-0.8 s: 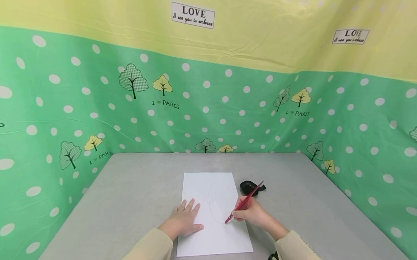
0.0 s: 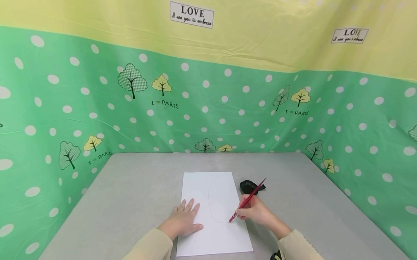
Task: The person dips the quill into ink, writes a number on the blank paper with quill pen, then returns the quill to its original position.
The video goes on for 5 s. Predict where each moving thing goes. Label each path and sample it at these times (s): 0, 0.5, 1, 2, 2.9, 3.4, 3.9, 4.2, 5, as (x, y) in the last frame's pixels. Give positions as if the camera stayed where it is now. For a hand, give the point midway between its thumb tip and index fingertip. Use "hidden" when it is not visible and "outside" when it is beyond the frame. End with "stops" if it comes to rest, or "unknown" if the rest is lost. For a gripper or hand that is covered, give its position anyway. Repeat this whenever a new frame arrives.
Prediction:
red quill pen: (248, 200) (251, 198) (251, 197) (253, 194) (254, 193) (254, 191) (253, 189) (253, 188) (251, 186)
right hand: (236, 212) (238, 211) (239, 209) (241, 206) (242, 203) (242, 201) (242, 199) stops

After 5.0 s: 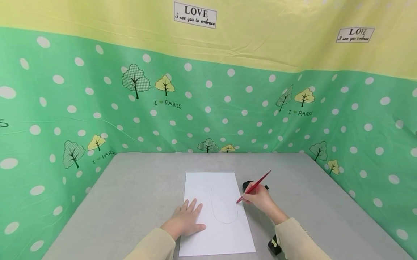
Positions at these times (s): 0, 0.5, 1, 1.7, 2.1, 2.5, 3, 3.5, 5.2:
red quill pen: (254, 187) (252, 186) (250, 183) (247, 182) (245, 181) (244, 181) (243, 181) (240, 180) (233, 181)
right hand: (244, 197) (242, 195) (240, 193) (238, 192) (236, 191) (235, 190) (234, 190) (232, 189) (225, 189)

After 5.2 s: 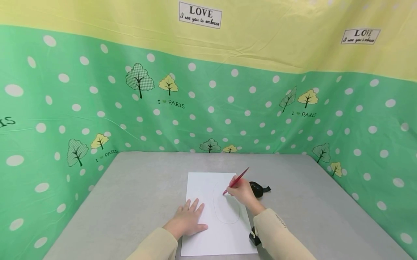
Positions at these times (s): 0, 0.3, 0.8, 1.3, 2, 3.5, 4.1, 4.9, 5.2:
red quill pen: (236, 181) (235, 181) (232, 181) (230, 182) (228, 183) (234, 177) (250, 170) (265, 169) (270, 170)
right hand: (228, 190) (226, 190) (224, 190) (221, 191) (219, 192) (222, 187) (237, 178) (252, 176) (257, 177)

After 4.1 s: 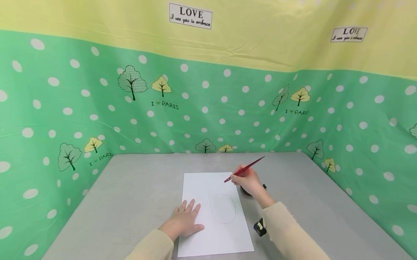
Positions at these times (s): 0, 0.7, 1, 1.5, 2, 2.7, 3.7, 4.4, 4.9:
red quill pen: (244, 169) (259, 167) (264, 168) (272, 171) (277, 174) (280, 177) (267, 200) (272, 210) (274, 213)
right hand: (231, 177) (246, 175) (252, 175) (259, 178) (264, 180) (268, 184) (264, 186) (264, 198) (264, 201)

